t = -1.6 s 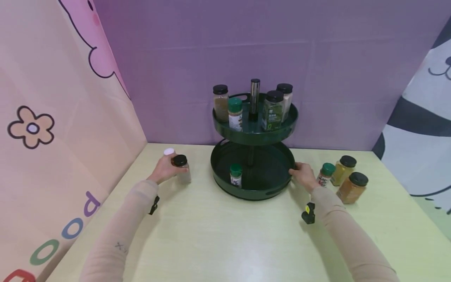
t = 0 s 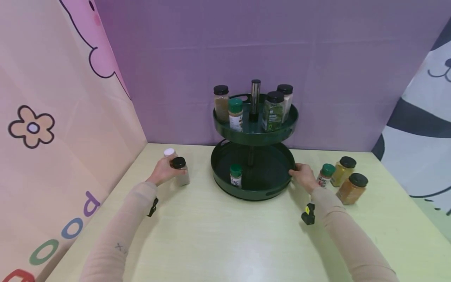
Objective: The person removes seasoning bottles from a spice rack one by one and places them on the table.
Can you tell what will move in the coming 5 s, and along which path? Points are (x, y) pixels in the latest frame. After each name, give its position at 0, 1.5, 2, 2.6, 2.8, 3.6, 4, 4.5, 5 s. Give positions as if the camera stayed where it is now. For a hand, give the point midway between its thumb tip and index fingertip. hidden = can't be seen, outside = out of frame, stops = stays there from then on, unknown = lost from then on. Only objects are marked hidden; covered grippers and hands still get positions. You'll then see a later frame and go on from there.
left hand: (184, 165) (182, 161) (192, 154) (221, 163) (232, 167) (240, 173) (240, 173) (239, 172) (236, 168)

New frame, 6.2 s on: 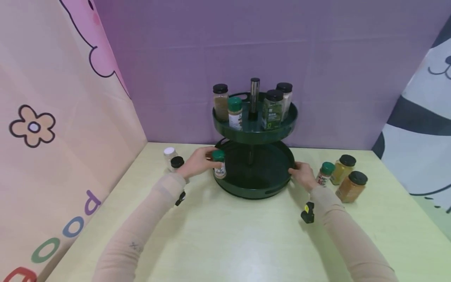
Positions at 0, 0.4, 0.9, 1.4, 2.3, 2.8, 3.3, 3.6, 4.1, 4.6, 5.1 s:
small green-capped bottle with white label: (219, 164) (212, 164) (203, 167) (200, 175) (197, 183) stops
left hand: (223, 158) (216, 158) (207, 163) (204, 171) (200, 179) (200, 178) (200, 179) (200, 176) (195, 160) (202, 134) (211, 112)

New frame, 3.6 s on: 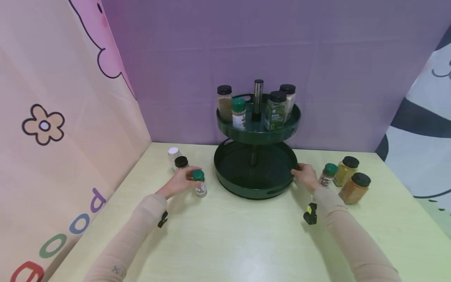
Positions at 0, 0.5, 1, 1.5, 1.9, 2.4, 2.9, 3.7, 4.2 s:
left hand: (203, 176) (199, 160) (206, 134) (215, 112) (222, 113) stops

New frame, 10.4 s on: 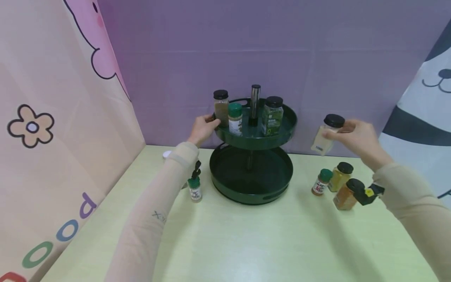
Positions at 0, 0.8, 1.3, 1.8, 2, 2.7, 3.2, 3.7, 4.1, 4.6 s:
black-capped jar of off-white powder: (327, 135) (330, 154) (327, 168) (326, 179) (326, 182) (324, 193) (323, 195) stops
right hand: (331, 130) (334, 150) (331, 164) (330, 174) (331, 177) (329, 188) (328, 192) (328, 192) (327, 192) (332, 170)

